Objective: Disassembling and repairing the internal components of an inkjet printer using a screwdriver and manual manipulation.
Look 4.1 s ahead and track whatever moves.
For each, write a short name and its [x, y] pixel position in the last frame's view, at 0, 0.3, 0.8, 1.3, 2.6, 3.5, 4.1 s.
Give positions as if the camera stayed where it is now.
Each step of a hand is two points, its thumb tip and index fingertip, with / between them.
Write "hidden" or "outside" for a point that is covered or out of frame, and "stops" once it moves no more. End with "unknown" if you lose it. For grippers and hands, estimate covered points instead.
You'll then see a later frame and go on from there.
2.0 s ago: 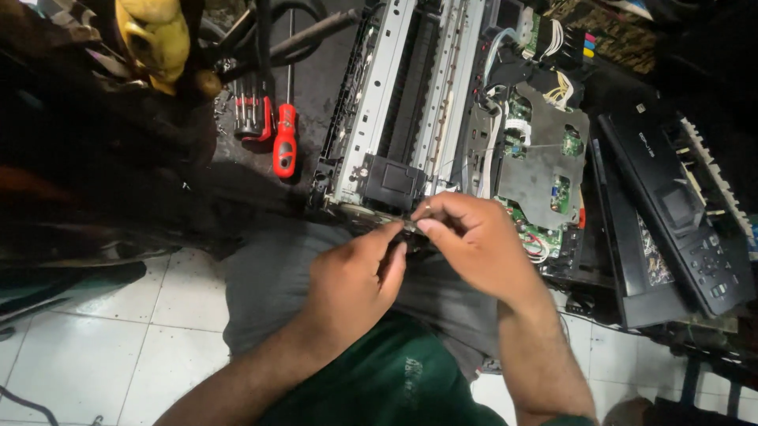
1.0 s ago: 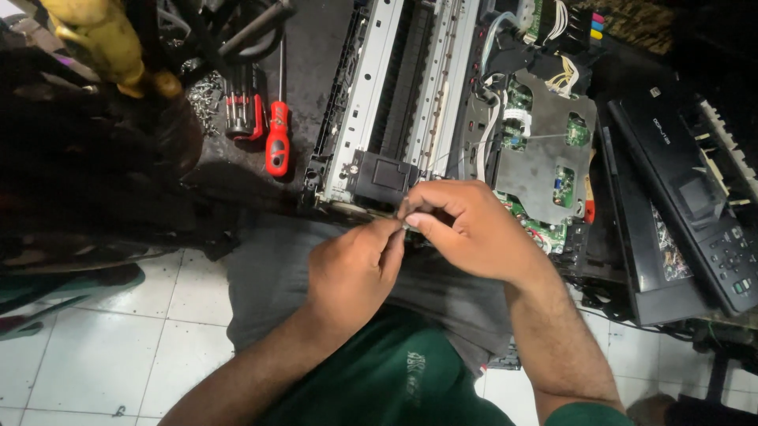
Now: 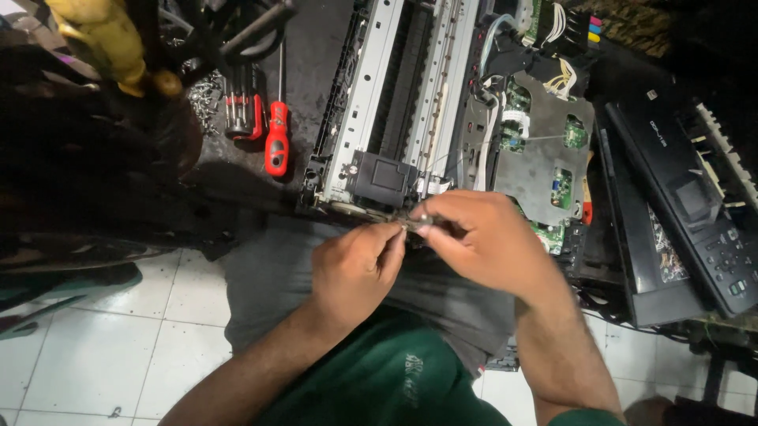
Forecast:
left hand: [405, 231]/[400, 228] [405, 232]/[401, 229] [403, 239]/[398, 222] [404, 233]/[399, 220] [405, 225]/[400, 220] [406, 222]/[381, 232] [400, 243]/[385, 234]
right hand: [423, 227]/[415, 226] [463, 195]/[455, 181] [542, 140]/[539, 104] [488, 143]/[482, 137] [482, 23]/[478, 25] outside outside

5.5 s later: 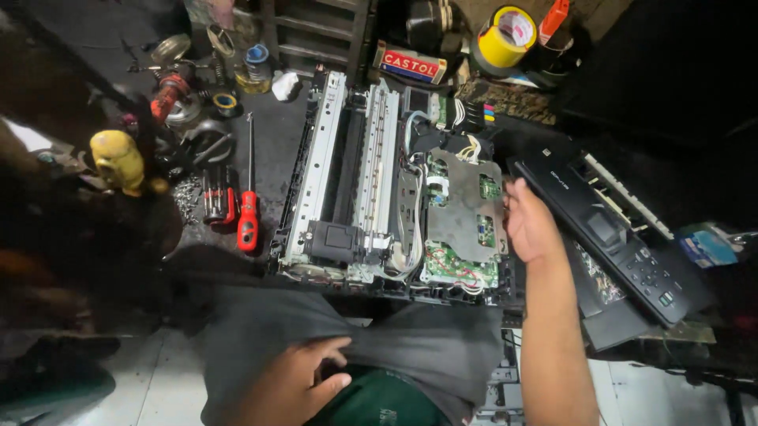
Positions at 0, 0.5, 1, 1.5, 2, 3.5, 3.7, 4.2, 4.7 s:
open inkjet printer chassis: [397, 192] [388, 228] [389, 252] [400, 279] [405, 273] [366, 240] stops
left hand: [347, 377]/[352, 342] [358, 390]/[335, 323] outside/[300, 336] outside/[296, 336] outside/[316, 334] [360, 165]/[366, 167] [360, 165]/[360, 160] [421, 171]/[420, 170] [448, 164]/[439, 173]
right hand: [520, 184]/[501, 183] [527, 224]/[497, 221] [515, 272]/[512, 257] [519, 328]/[520, 315] [517, 340]/[511, 321] [563, 342]/[554, 326] [565, 343]/[556, 327] [579, 277]/[569, 260] [501, 173]/[501, 156]

